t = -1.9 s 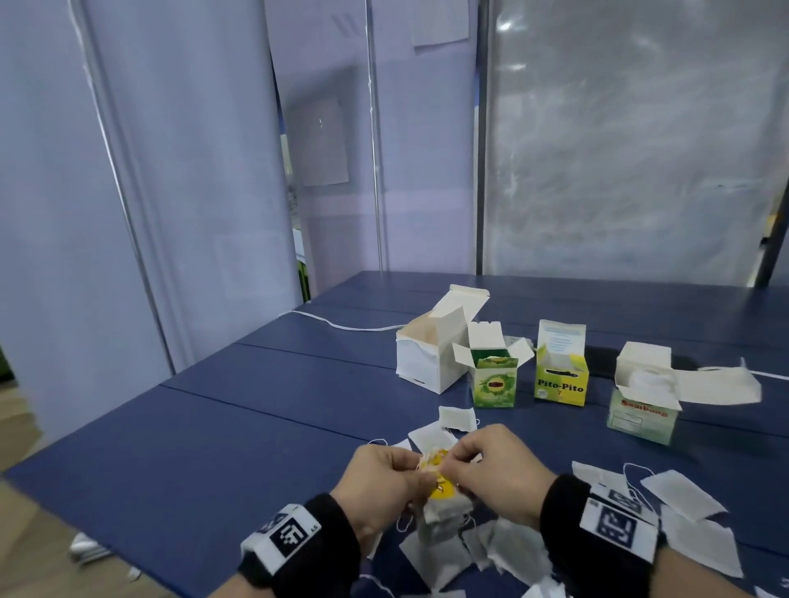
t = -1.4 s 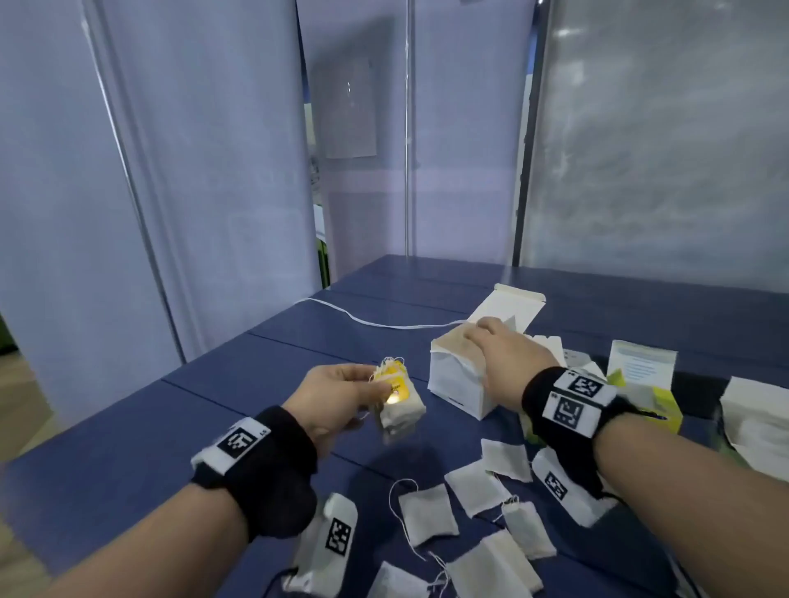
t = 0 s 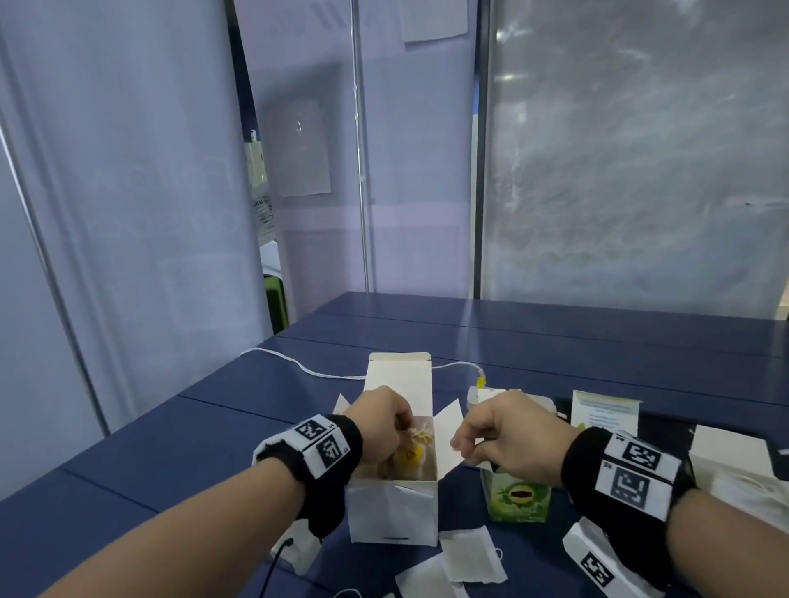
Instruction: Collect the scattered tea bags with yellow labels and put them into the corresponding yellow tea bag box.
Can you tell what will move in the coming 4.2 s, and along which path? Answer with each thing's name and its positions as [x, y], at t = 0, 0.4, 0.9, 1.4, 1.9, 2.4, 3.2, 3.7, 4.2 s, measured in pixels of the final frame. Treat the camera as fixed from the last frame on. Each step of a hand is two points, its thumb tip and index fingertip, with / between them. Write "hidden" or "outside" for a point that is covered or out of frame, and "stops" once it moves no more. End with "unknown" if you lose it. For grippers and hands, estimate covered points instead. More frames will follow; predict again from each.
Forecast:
bunch of yellow-label tea bags: [408, 451] [418, 464] [419, 461] [421, 468] [424, 476] [423, 472] [422, 463] stops
left hand: [398, 432]/[413, 431] [405, 453]/[421, 451] [405, 465]/[429, 447] [407, 468]/[414, 469] [412, 476]/[410, 483] [414, 472]/[410, 480] [419, 474]/[423, 467] [408, 485]/[417, 494] [421, 485]/[428, 485]
right hand: [473, 460]/[466, 463] [477, 464]/[472, 472] [475, 469]/[475, 477] [477, 468]/[475, 477] [485, 469]/[479, 480] [482, 473]/[476, 481] [479, 474]/[477, 485] stops

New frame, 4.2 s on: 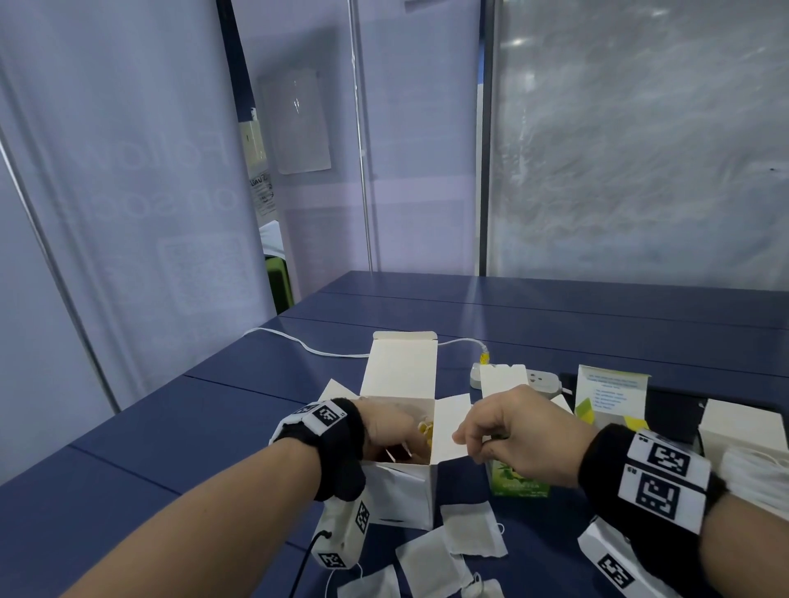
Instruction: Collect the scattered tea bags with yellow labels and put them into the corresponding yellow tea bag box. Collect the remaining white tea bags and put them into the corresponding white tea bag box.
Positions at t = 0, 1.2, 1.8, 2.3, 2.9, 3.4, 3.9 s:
bunch of yellow-label tea bags: [423, 436] [408, 431] stops
left hand: [421, 460]/[428, 460] [396, 400]/[403, 400] outside outside outside outside outside
right hand: [479, 451]/[474, 465] [479, 441]/[476, 451] outside outside outside outside outside

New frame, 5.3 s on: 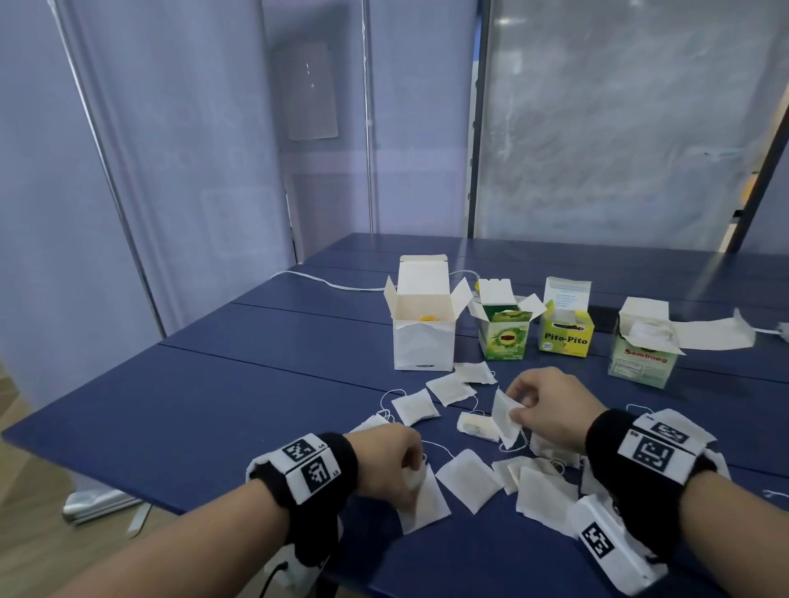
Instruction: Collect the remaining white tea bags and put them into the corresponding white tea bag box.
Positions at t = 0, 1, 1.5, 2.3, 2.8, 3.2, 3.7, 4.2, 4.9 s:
white tea bag: [371, 427] [369, 449] [374, 465] [393, 507] [396, 501] [444, 439] [459, 406] [501, 396] hidden
white tea bag: [422, 501] [312, 407] [321, 413] [334, 424] [361, 423] [423, 449] [450, 411] [487, 401] [504, 368]
white tea bag: [507, 417] [518, 427] [523, 432] stops
left hand: [413, 504]/[412, 469] [305, 397]/[298, 399] [326, 393]/[318, 394] [334, 401]/[336, 407] [356, 405]/[355, 410] [436, 408]/[446, 426] [454, 405]/[470, 403] [497, 396]/[512, 392] [523, 367]/[530, 362]
right hand: [511, 411]/[507, 403] [387, 455]/[385, 451] [403, 482]/[399, 465] [396, 544]/[401, 511] [424, 501]/[424, 510] [465, 409]/[465, 420] [485, 414]/[483, 403] [572, 398]/[572, 396] [625, 436]/[612, 412]

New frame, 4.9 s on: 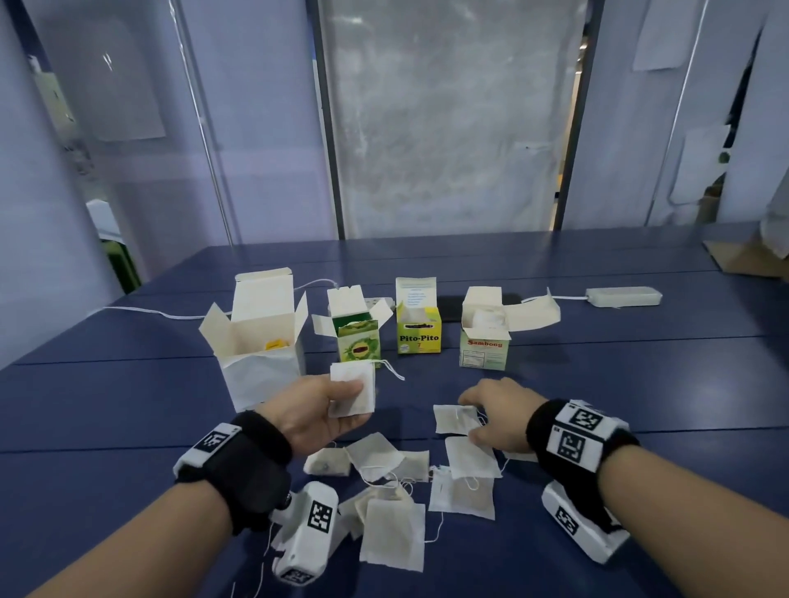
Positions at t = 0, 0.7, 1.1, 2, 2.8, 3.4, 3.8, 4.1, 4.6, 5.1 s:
white tea bag: [353, 387] [389, 401] [410, 397] [360, 395] [365, 401] [382, 431] [337, 430] [327, 422] [355, 429] [384, 433]
white tea bag: [456, 419] [460, 406] [452, 423] [394, 421] [394, 445] stops
white tea bag: [587, 481] [587, 481] [587, 481] [587, 481] [535, 459] [386, 429] hidden hidden hidden hidden
white tea bag: [462, 493] [462, 493] [462, 493] [462, 493] [462, 493] [462, 493] [462, 493] [465, 490] [485, 416] [403, 424]
left hand: [362, 387]/[371, 379] [397, 403]/[409, 399] [418, 399]/[430, 386] [367, 395]/[376, 385] [370, 399]/[381, 390] [394, 435]/[410, 423] [344, 438]/[362, 426] [333, 431]/[345, 419] [363, 435]/[378, 425] [392, 429]/[420, 431]
right hand: [469, 433]/[459, 408] [473, 399]/[473, 415] [469, 400]/[462, 419] [555, 441]/[548, 431] [522, 435]/[530, 449] [390, 405]/[405, 419] [461, 450]/[468, 456] [488, 514]/[491, 497] [509, 417]/[508, 427] [405, 451]/[406, 460]

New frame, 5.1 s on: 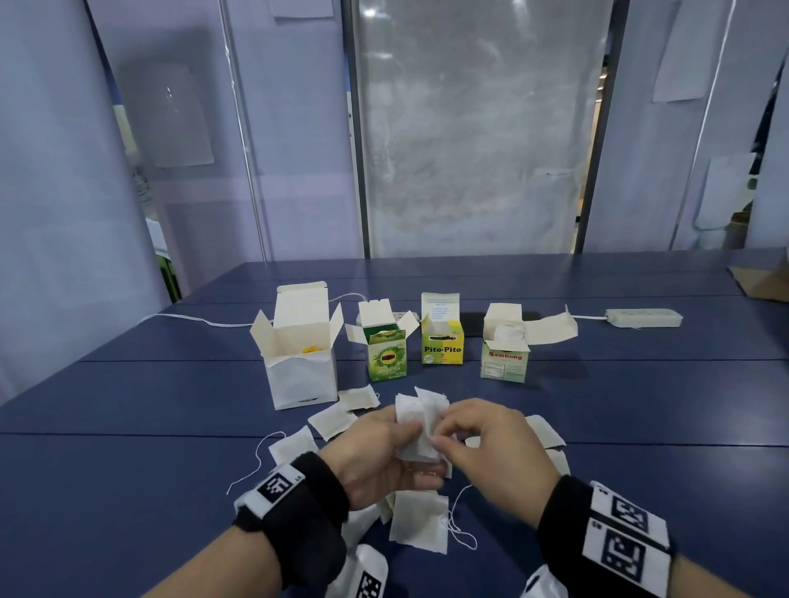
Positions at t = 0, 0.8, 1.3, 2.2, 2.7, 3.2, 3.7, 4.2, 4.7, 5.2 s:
white tea bag: [413, 427] [405, 421] [387, 420] [336, 406] [317, 393] [328, 401] [396, 410] [402, 419] [407, 411] [388, 415]
white tea bag: [420, 442] [420, 442] [420, 442] [420, 442] [420, 442] [420, 452] [488, 444] [516, 459] [543, 468] [528, 480]
white tea bag: [430, 419] [429, 428] [396, 422] hidden hidden hidden hidden hidden hidden hidden
white tea bag: [419, 520] [419, 520] [419, 520] [476, 523] [502, 545] stops
left hand: [420, 423]/[446, 425] [418, 424]/[439, 416] [394, 420]/[412, 416] [342, 404]/[354, 411] [322, 392]/[334, 397] [333, 401]/[346, 407] [398, 411]/[409, 412] [405, 420]/[410, 415] [409, 414]/[418, 412] [392, 414]/[398, 414]
right hand: [433, 441]/[434, 448] [441, 413]/[444, 417] [421, 424]/[427, 430] [500, 486]/[486, 484] [458, 476]/[437, 449] [432, 459]/[434, 465] [501, 424]/[498, 432] [545, 437]/[530, 436] [611, 437]/[583, 433] [552, 500]/[543, 468]

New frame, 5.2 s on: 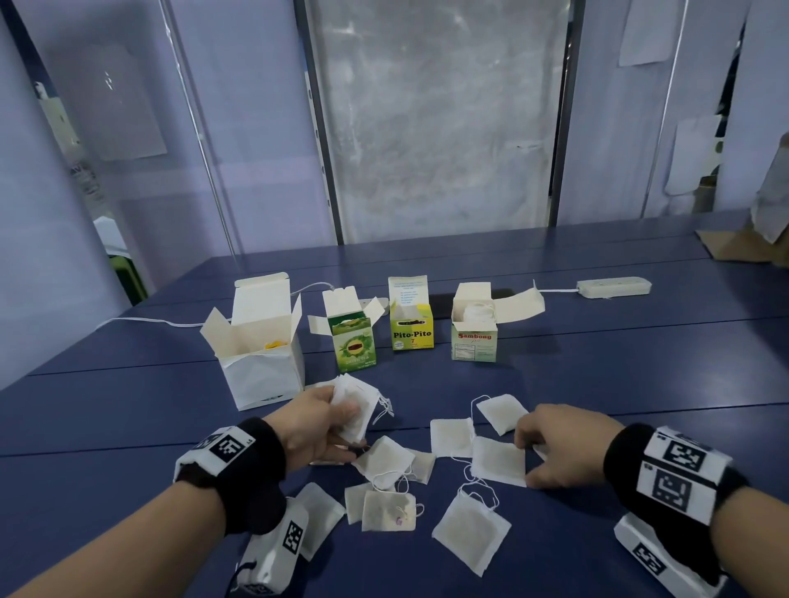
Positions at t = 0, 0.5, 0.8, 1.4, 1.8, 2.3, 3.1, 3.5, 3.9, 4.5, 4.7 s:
white tea bag: [353, 408] [334, 395] [261, 387] [236, 430] [189, 442] [219, 443] [223, 429] [219, 403] [239, 300] [244, 279] [246, 272]
white tea bag: [498, 461] [498, 475] [483, 481] hidden hidden hidden hidden hidden hidden hidden hidden
small white tea bag: [325, 392] [325, 392] [325, 392] [325, 392] [315, 393] [341, 416] [343, 419] [344, 421] [351, 402] hidden hidden
left hand: [355, 407]/[364, 406] [334, 397]/[343, 399] [262, 391]/[275, 390] [234, 432]/[252, 428] [188, 446]/[208, 438] [217, 447]/[238, 438] [223, 428]/[240, 427] [221, 404]/[237, 399] [228, 308]/[237, 303] [243, 295]/[235, 287] [247, 291]/[235, 281]
right hand: [521, 481]/[513, 448] [511, 490]/[492, 461] [469, 483]/[454, 449] [403, 513]/[380, 501] [323, 425]/[309, 395] [344, 457]/[333, 436] [336, 472]/[345, 457] [355, 438]/[363, 445] [275, 293]/[274, 278] [253, 289]/[254, 286] [254, 282]/[251, 275]

